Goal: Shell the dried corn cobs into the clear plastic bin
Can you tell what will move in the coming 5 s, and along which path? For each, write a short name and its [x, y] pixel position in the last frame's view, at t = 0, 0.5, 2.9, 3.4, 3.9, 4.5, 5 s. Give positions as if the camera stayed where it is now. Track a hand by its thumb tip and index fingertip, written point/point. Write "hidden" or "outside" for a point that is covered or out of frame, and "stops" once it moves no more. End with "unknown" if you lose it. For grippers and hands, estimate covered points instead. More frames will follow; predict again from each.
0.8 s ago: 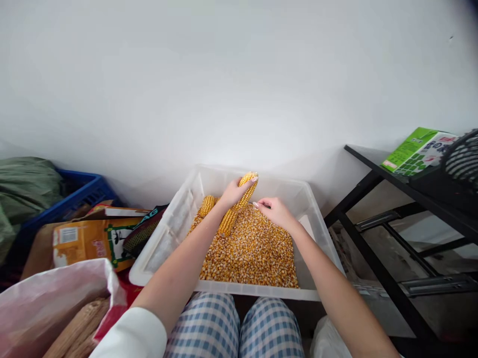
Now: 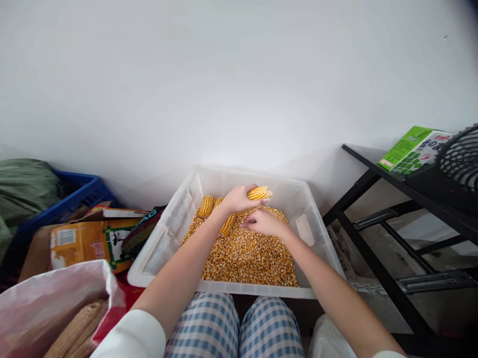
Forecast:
dried yellow corn cob: [250, 198] [241, 189] hidden hidden [242, 200] [242, 190] [244, 192]
small green-handled screwdriver: [250, 221] [260, 203] [254, 206] [255, 205] [255, 203] [258, 200] [259, 201]
left hand: [262, 201]/[258, 197] [248, 177]/[249, 183] unknown
right hand: [246, 222]/[251, 228] [255, 203]/[252, 207] [251, 205]/[253, 214] [253, 203]/[254, 211] [253, 202]/[252, 210] [258, 200]/[255, 201] [258, 201]/[254, 201]

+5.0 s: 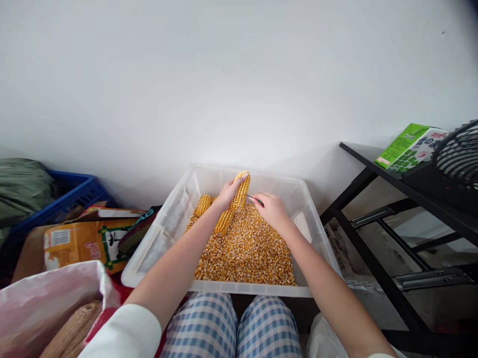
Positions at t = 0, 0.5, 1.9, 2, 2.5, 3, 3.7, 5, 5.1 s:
right hand: [255, 200]/[250, 200] [254, 201]/[251, 205] [252, 212]/[252, 215] [253, 210]/[253, 214] [253, 205]/[252, 209] [254, 204]/[252, 207] [254, 205]/[251, 208] [258, 198]/[251, 196] [258, 198]/[251, 196]

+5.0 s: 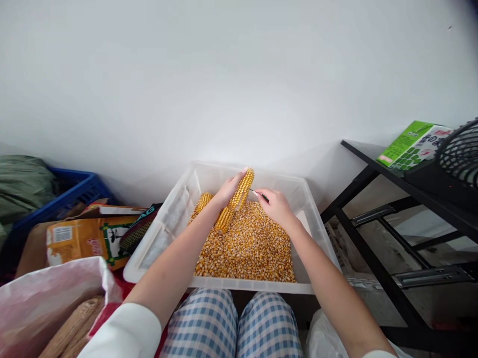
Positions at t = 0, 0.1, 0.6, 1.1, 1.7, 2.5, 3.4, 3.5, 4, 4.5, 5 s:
small green-handled screwdriver: [260, 195] [260, 195] [259, 198] [260, 204] [263, 205] [262, 197] [259, 204] [260, 199] [259, 201] [259, 206] [260, 208]
left hand: [245, 172]/[250, 184] [246, 172]/[250, 185] [248, 178]/[249, 185] [254, 190]/[250, 194] [259, 199]/[253, 200] [250, 178]/[251, 185] [251, 179]/[252, 188] [250, 177]/[252, 186] [254, 185]/[251, 192] [257, 198]/[250, 200] [255, 191]/[250, 195]
right hand: [259, 196]/[252, 193] [259, 196]/[252, 193] [256, 198]/[252, 202] [255, 205]/[252, 209] [259, 209]/[261, 217] [259, 198]/[255, 202] [255, 204]/[252, 208] [256, 200]/[253, 204] [254, 203]/[252, 207] [253, 210]/[253, 215] [254, 210]/[254, 215]

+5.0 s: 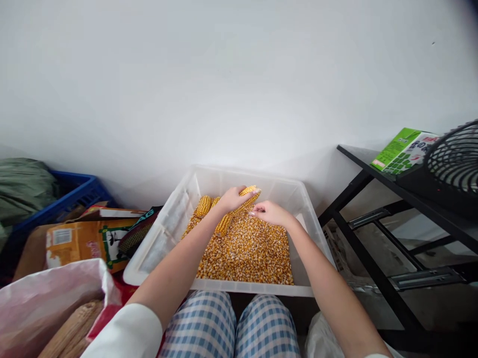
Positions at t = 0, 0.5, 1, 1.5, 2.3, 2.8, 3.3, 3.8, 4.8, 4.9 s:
dried yellow corn cob: [244, 200] [239, 192] [241, 192] [238, 190] [248, 195] stops
small green-handled screwdriver: [258, 211] [258, 200] [260, 192] [248, 197] [278, 187] [276, 188] stops
left hand: [254, 194]/[249, 198] [242, 177]/[246, 186] [240, 174]/[250, 186] [234, 172]/[244, 184] [248, 177]/[258, 189] [251, 178]/[259, 190] [251, 179]/[259, 188] [251, 182]/[256, 191] stops
right hand: [252, 213]/[253, 217] [256, 203]/[253, 200] [255, 199]/[252, 192] [247, 207]/[241, 195] [275, 184]/[267, 187] [274, 185]/[267, 188] [271, 188]/[263, 191] [269, 187]/[262, 193] [272, 186]/[264, 192] [274, 184]/[266, 191]

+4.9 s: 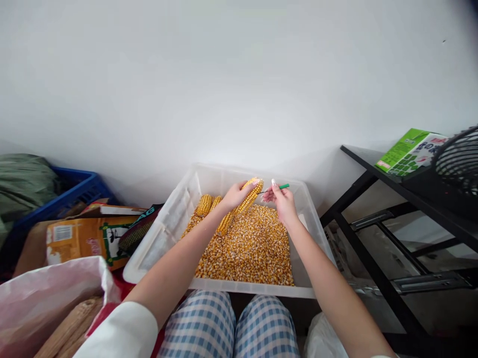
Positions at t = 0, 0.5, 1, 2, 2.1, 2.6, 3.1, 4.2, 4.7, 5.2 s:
small green-handled screwdriver: [276, 189] [259, 201] [272, 189] [269, 192] [269, 192] [267, 196] [270, 191] [278, 187] [278, 187] [273, 191]
left hand: [256, 183]/[257, 189] [249, 181]/[248, 184] unknown
right hand: [276, 183]/[268, 191] [259, 194]/[256, 204] [273, 183]/[264, 190] [267, 187]/[261, 195] [267, 188]/[261, 195] [265, 189]/[260, 199] [271, 185]/[262, 191] [280, 182]/[270, 186] [278, 182]/[269, 186] [270, 187]/[263, 191]

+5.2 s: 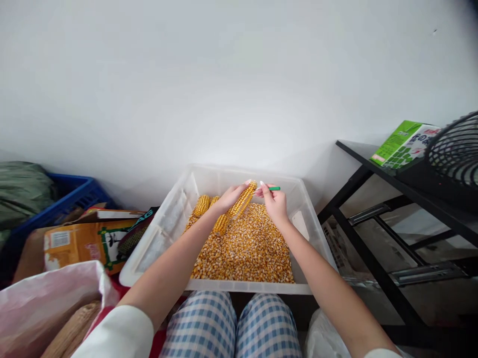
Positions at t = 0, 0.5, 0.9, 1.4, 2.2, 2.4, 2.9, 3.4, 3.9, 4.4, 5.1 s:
left hand: [248, 183]/[252, 190] [247, 184]/[248, 191] [250, 190]/[250, 194] [249, 187]/[251, 192] [250, 193]/[249, 198] [247, 187]/[249, 194] [243, 181]/[248, 187] [246, 183]/[251, 191] [250, 189]/[251, 198] stops
right hand: [264, 186]/[257, 190] [266, 183]/[259, 189] [266, 184]/[260, 192] [264, 185]/[257, 191] [262, 187]/[259, 196] [267, 183]/[262, 191] [270, 180]/[262, 185] [272, 179]/[263, 186] [267, 183]/[261, 191] [276, 179]/[269, 187] [275, 179]/[268, 187]

